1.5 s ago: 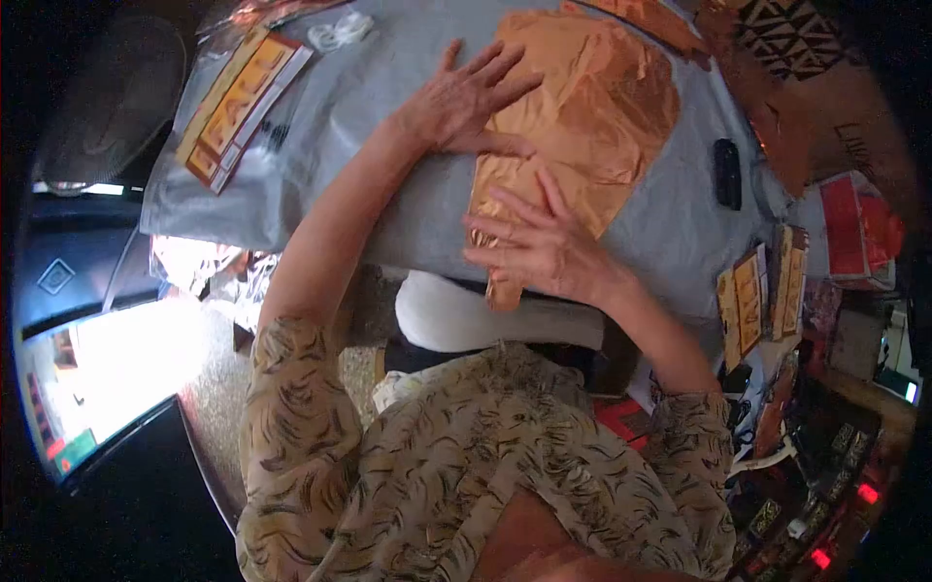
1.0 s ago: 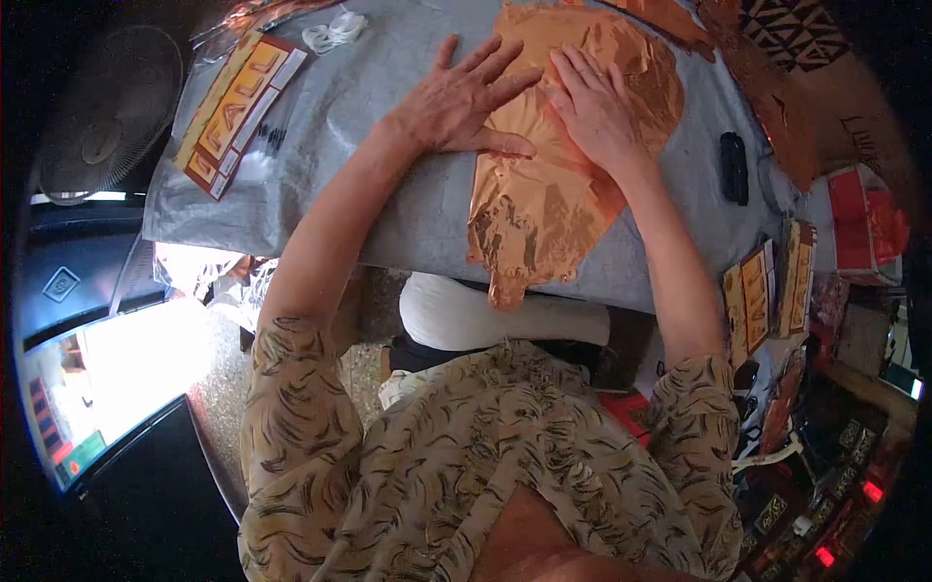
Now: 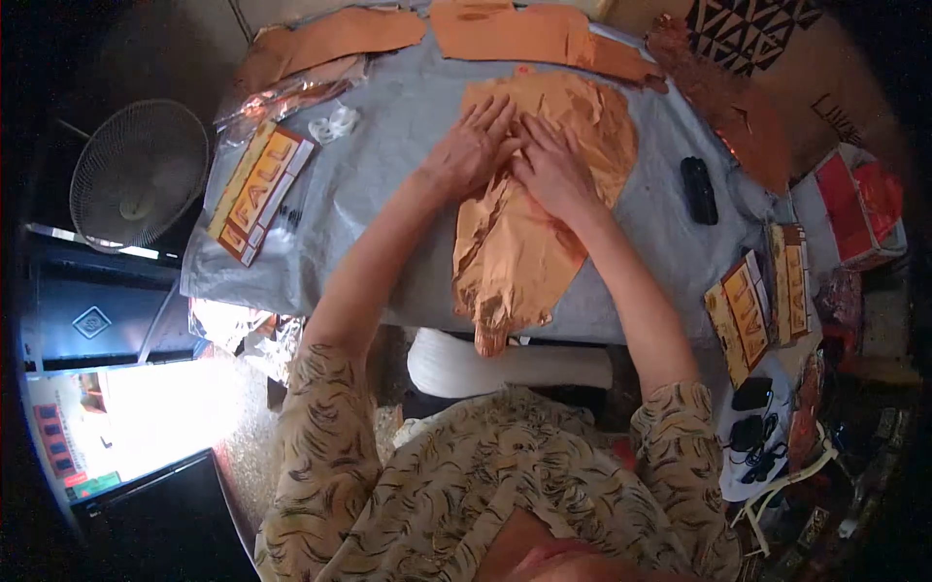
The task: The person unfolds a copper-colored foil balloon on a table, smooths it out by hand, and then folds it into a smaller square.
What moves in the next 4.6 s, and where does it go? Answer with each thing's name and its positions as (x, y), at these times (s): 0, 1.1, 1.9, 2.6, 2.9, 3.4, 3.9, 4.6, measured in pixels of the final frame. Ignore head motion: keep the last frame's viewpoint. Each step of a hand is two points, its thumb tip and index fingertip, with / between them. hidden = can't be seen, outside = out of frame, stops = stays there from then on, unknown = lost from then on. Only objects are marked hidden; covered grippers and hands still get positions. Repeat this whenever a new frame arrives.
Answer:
left hand: (515, 146)/(509, 106) (526, 162)/(533, 121) (526, 161)/(540, 130) (526, 160)/(537, 132) (523, 159)/(534, 129) (525, 161)/(536, 133) (527, 163)/(525, 122) (502, 128)/(491, 85)
right hand: (518, 158)/(521, 120) (593, 99)/(610, 108) (565, 77)/(580, 84) (575, 144)/(576, 111) (549, 157)/(557, 114) (541, 160)/(547, 116) (545, 165)/(542, 119) (546, 163)/(540, 124)

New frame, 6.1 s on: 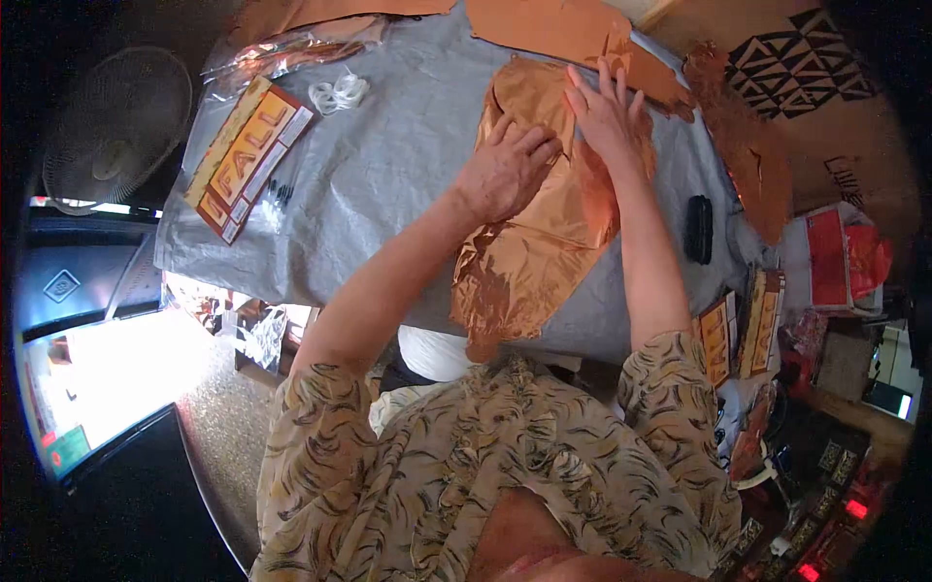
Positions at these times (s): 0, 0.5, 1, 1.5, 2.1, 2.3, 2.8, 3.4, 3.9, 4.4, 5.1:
copper foil balloon: (546, 196) (545, 196) (546, 201) (542, 202) (540, 210) (539, 213) (544, 214) (522, 214) stops
right hand: (568, 92)/(572, 66) (569, 90)/(573, 64) (569, 129)/(566, 96) (564, 117)/(568, 80) (561, 206)/(561, 171) (565, 254)/(571, 223) (620, 180)/(634, 193) (605, 171)/(601, 138) (580, 204)/(589, 170) (589, 216)/(596, 178) (546, 199)/(570, 168)

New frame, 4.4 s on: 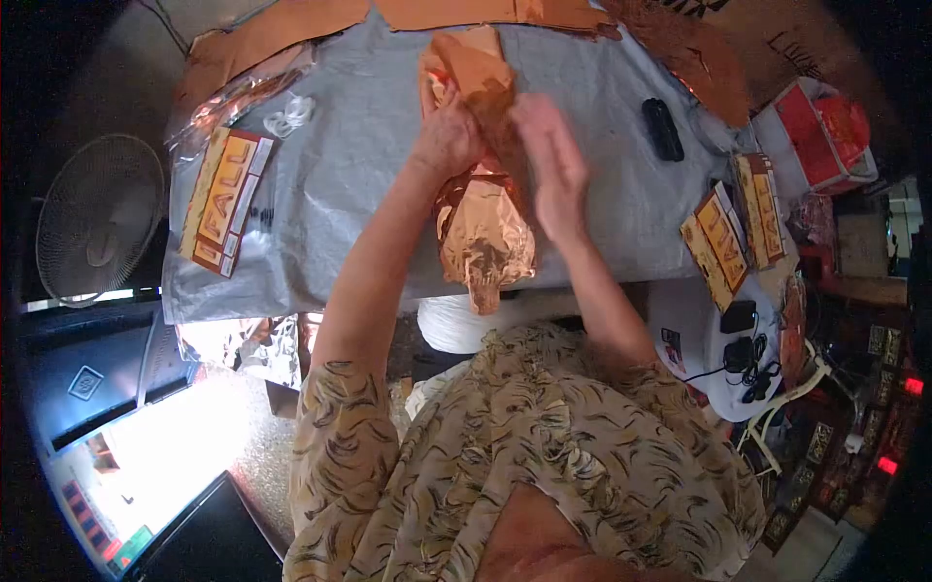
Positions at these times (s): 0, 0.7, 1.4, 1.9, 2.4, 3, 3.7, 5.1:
left hand: (490, 125)/(493, 87) (482, 120)/(495, 85) (483, 115)/(487, 103) (518, 87)/(512, 63) (521, 95)/(507, 60) (523, 95)/(509, 54) (518, 82)/(498, 30) (425, 56)/(417, 67)
right hand: (536, 134)/(532, 101) (499, 142)/(511, 107) (495, 147)/(507, 110) (491, 147)/(502, 113) (451, 187)/(447, 140) (468, 166)/(491, 118) (448, 185)/(455, 134) (457, 179)/(476, 124)

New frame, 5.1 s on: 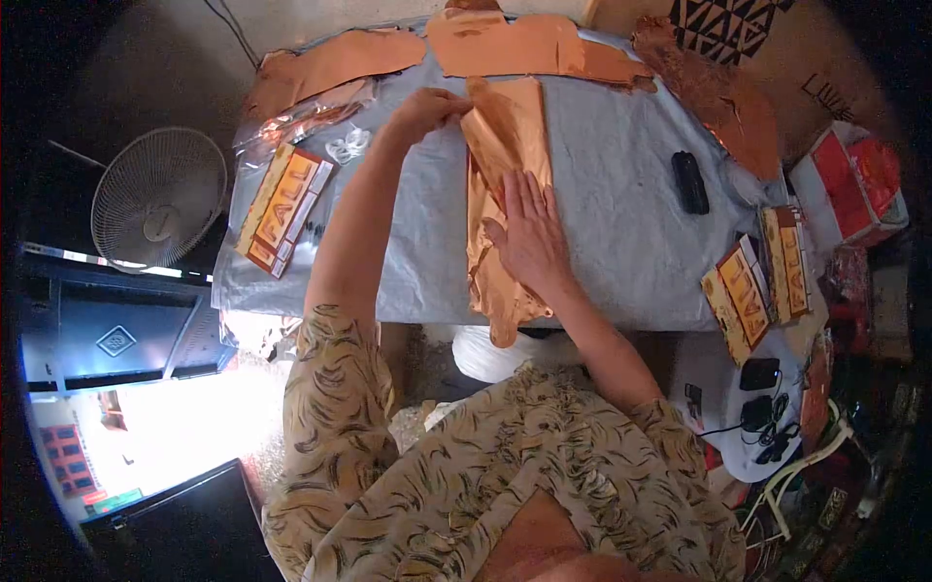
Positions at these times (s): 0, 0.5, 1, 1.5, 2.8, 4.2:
left hand: (472, 105)/(465, 114) (478, 89)/(482, 97) (487, 88)/(488, 93) (480, 110)/(481, 86) (468, 130)/(444, 125) (487, 104)/(474, 91)

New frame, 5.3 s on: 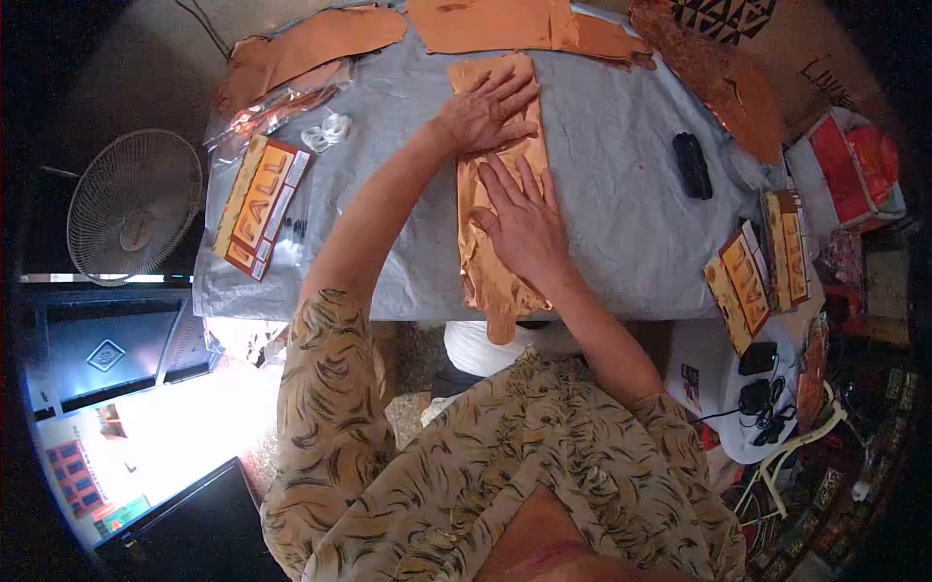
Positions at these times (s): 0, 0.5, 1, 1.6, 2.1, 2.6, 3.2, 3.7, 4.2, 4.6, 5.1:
copper foil balloon: (502, 188) (501, 190) (502, 187) (502, 191) (503, 198) (502, 196) (496, 116) (496, 120) (498, 123) (503, 125) (505, 129)
left hand: (529, 129)/(537, 84) (535, 137)/(535, 87) (533, 136)/(539, 86) (528, 127)/(534, 79) (451, 236)/(480, 216) (487, 222)/(515, 170) (482, 140)/(483, 133) (479, 125)/(483, 118) (474, 123)/(470, 117) (482, 134)/(475, 137) (474, 167)/(461, 154)
right hand: (478, 213)/(487, 166) (468, 238)/(453, 200) (512, 239)/(490, 211) (534, 191)/(501, 180) (538, 190)/(502, 181) (540, 189)/(514, 178) (539, 173)/(543, 162) (540, 173)/(550, 164) (540, 164)/(554, 165) (542, 167)/(558, 169) (544, 168)/(558, 173)

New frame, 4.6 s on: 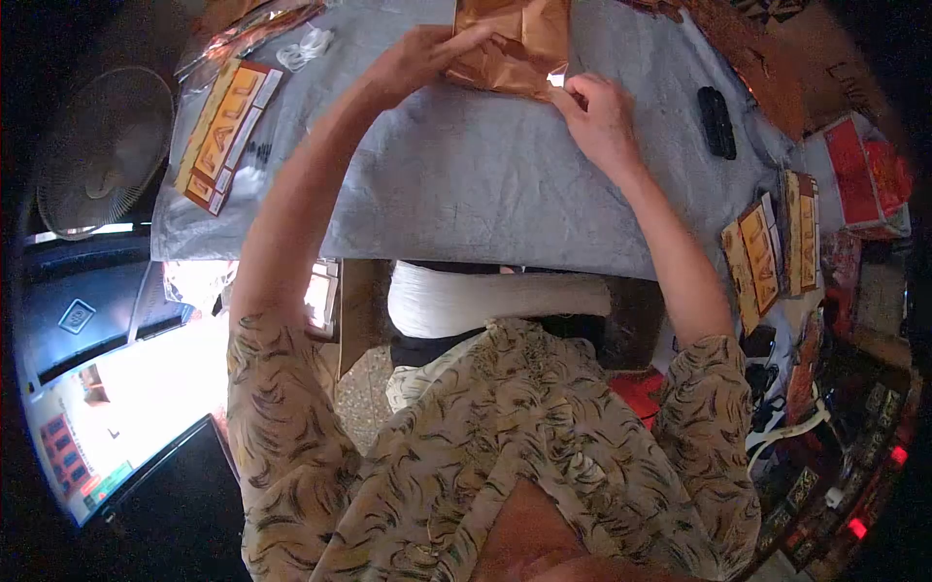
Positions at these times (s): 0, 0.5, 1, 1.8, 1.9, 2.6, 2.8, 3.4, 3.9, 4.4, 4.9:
left hand: (486, 40)/(475, 52) (471, 82)/(457, 70) (468, 85)/(456, 79) (468, 90)/(454, 85) (468, 90)/(454, 85) (469, 92)/(456, 84) (469, 86)/(455, 85) (468, 78)/(456, 85) (464, 77)/(450, 84) (472, 71)/(465, 34) (490, 93)/(480, 37)
right hand: (552, 91)/(570, 97) (554, 93)/(570, 100) (549, 67)/(567, 84) (548, 26)/(554, 38) (548, 16)/(558, 29) (539, 4)/(547, 14) (548, 6)/(548, 12) (511, 41)/(526, 6) (509, 41)/(539, 11) (513, 40)/(548, 10) (540, 24)/(564, 7)

